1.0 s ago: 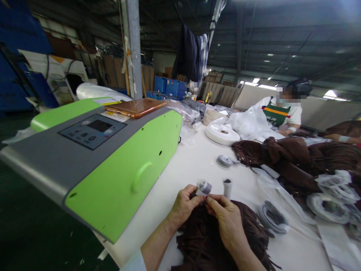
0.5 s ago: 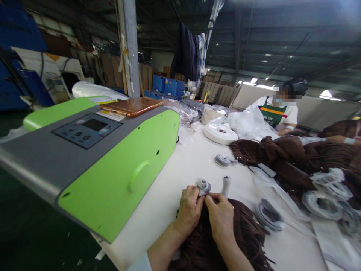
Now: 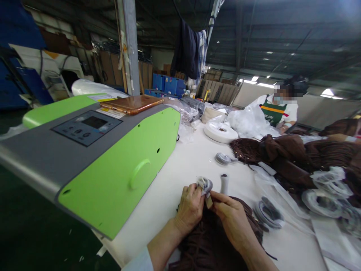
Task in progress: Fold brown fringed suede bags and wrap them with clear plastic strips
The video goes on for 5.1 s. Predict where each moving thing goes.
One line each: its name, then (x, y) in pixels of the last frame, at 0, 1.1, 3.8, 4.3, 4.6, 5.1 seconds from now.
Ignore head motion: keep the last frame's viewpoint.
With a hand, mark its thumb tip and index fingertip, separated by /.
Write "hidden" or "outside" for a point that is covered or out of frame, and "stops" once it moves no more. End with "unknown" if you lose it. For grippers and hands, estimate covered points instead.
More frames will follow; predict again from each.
small plastic-wrapped strap coil: (205, 185) (209, 193) hidden (206, 197) (210, 195) (212, 195)
left hand: (201, 195)/(205, 191) (207, 203)/(212, 204) unknown
right hand: (212, 204)/(206, 193) (210, 192)/(210, 199) unknown

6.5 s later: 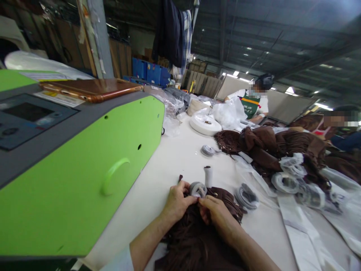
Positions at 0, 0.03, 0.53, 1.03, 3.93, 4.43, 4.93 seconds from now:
brown fringed suede bag: (200, 237) (200, 237) (200, 237) (200, 237) (195, 251) (205, 257) (205, 262)
small plastic-wrapped strap coil: (197, 190) (197, 190) (197, 187) (193, 182) (194, 220) (199, 225) hidden
large plastic-wrapped strap coil: (246, 197) (246, 197) (246, 197) (246, 197) (246, 197) (246, 197) outside
left hand: (196, 199)/(192, 191) (196, 199)/(192, 191) (198, 192)/(193, 186) (193, 186)/(192, 185) (198, 244)/(197, 226) (214, 240)/(200, 235) outside/(213, 257)
right hand: (199, 198)/(201, 207) (199, 199)/(202, 209) (199, 196)/(200, 200) (193, 192)/(193, 195) (220, 247)/(218, 247) unknown

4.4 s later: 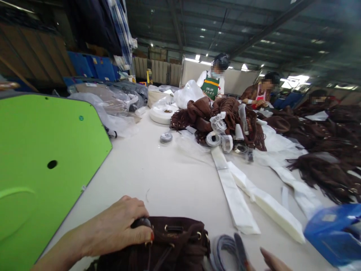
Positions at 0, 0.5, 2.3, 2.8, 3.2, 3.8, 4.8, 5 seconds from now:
brown fringed suede bag: (161, 248) (162, 254) (136, 261) (133, 268) outside outside (160, 254) (163, 245)
large plastic-wrapped strap coil: (227, 254) (248, 229) (150, 267) outside outside hidden hidden hidden
left hand: (155, 233)/(149, 231) (156, 270)/(161, 247) unknown

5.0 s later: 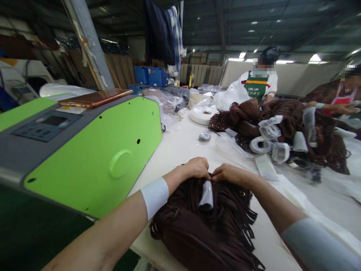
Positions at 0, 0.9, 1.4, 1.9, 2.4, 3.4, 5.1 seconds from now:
brown fringed suede bag: (203, 224) (200, 217) (200, 216) (200, 212) (201, 209) (199, 211) hidden

